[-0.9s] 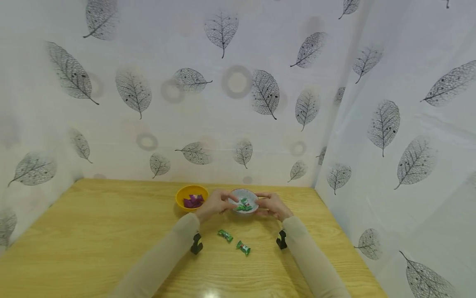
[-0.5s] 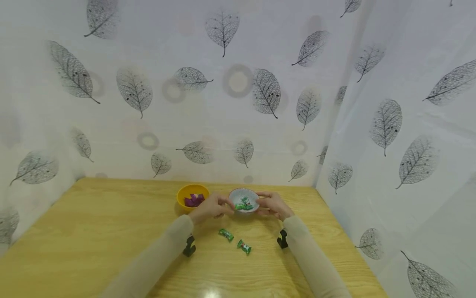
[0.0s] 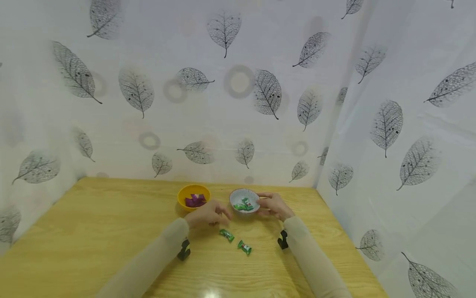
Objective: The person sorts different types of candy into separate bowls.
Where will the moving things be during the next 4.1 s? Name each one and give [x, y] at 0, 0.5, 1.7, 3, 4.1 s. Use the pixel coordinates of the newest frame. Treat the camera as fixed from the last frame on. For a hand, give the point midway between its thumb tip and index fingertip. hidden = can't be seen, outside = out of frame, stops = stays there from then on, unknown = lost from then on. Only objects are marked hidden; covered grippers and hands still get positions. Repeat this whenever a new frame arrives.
green wrapped candy: [227, 235] [227, 235] [227, 236] [232, 222] [239, 204]
left hand: [230, 222] [230, 228] [226, 237] [232, 223] [242, 196]

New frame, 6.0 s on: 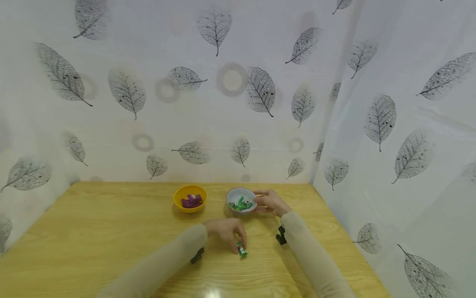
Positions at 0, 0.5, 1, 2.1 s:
green wrapped candy: [241, 249] [240, 250] [238, 245] [237, 200]
left hand: [241, 253] [239, 253] [237, 249] [238, 204]

